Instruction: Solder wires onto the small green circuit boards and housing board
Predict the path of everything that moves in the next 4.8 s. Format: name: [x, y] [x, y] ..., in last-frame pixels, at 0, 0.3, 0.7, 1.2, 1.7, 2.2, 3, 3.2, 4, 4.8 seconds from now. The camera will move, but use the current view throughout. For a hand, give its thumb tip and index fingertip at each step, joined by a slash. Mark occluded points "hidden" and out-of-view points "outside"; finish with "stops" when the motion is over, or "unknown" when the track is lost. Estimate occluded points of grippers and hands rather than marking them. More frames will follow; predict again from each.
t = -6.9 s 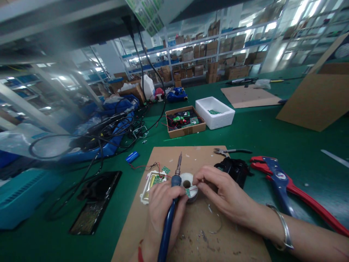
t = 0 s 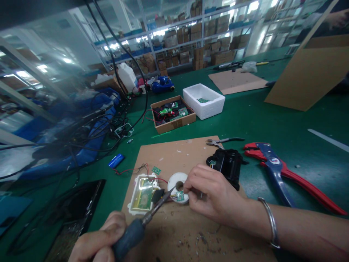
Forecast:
blue-handled soldering iron: [134, 233] [142, 211] [161, 219] [162, 219] [161, 222] [159, 221] [159, 218] [161, 217] [161, 217] [136, 235]
left hand: [96, 251]/[107, 244] [151, 227]/[146, 204] [177, 231]/[173, 211] [177, 224]/[174, 209] [175, 220]/[174, 206] [175, 224]/[173, 207] [174, 219]/[174, 205] [174, 219]/[174, 206] [173, 217]/[173, 205] [112, 243]/[126, 242]
right hand: [191, 192]/[186, 195] [192, 192]/[188, 196] [193, 192]/[189, 197] [203, 159]/[199, 154] [193, 194]/[193, 201] [194, 195]/[191, 197] [193, 194]/[189, 196] stops

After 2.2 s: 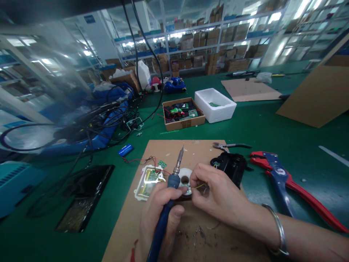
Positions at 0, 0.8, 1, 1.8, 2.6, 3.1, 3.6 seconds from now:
blue-handled soldering iron: [168, 204] [167, 202] [169, 202] [169, 202] [146, 213] [150, 212] [150, 213]
left hand: [182, 209]/[180, 195] [180, 205]/[181, 194] [181, 205]/[181, 194] [179, 204]/[180, 194] [126, 214]/[137, 216] [132, 213]/[143, 215] [134, 214]/[140, 217]

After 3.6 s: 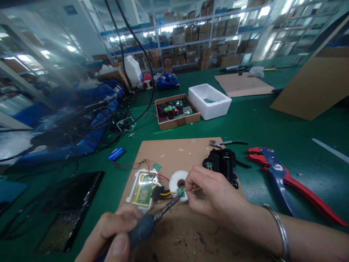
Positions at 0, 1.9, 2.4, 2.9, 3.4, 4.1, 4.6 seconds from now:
blue-handled soldering iron: [142, 229] hidden hidden [147, 209] [160, 218] stops
right hand: [194, 192]/[189, 194] [194, 192]/[189, 194] [194, 193]/[190, 195] [194, 193]/[190, 194] [202, 195]/[198, 184] [210, 188]/[213, 190] [194, 192]/[193, 198]

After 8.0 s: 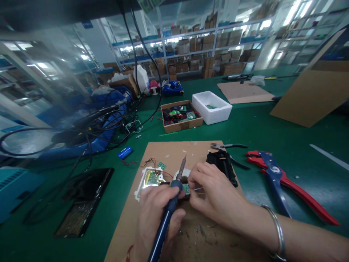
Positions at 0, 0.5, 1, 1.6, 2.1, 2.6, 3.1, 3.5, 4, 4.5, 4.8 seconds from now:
blue-handled soldering iron: [170, 207] [151, 217] [155, 211] [156, 210] [154, 213] [150, 187] [167, 200] [168, 196] [61, 247] outside [6, 220]
left hand: [182, 210]/[177, 190] [131, 227]/[140, 224] [140, 225]/[145, 225] [142, 224]/[147, 224] [136, 228]/[143, 226] [163, 208]/[161, 186] [183, 208]/[182, 192] [183, 208]/[183, 193] [97, 208]/[92, 202] outside [65, 189]/[64, 191]
right hand: [197, 190]/[194, 191] [198, 191]/[194, 191] [196, 189]/[193, 190] [197, 189]/[193, 191] [197, 189]/[194, 191] [197, 190]/[193, 191] [197, 188]/[194, 191] [198, 191]/[198, 192] [198, 247]/[204, 257] outside outside

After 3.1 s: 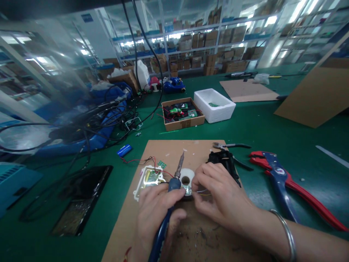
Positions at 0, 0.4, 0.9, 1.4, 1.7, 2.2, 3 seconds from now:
blue-handled soldering iron: [168, 207] [169, 202] outside hidden outside [13, 216] hidden
white housing with circuit board: [149, 180] [149, 180] [149, 180] [149, 180] [149, 180] [150, 180] [213, 98]
black plastic housing with wires: [224, 162] [224, 162] [224, 162] [224, 162] [224, 162] [216, 169] [244, 177]
blue battery pack: [124, 151] [124, 151] [124, 151] [124, 151] [124, 151] [124, 151] [169, 176]
left hand: [184, 211]/[183, 193] [184, 211]/[184, 194] [92, 211]/[86, 204] outside [61, 188]/[60, 190] [160, 198]/[163, 187] unknown
right hand: [199, 189]/[196, 193] [200, 192]/[200, 194] [200, 253]/outside outside outside [217, 193]/[217, 191] unknown

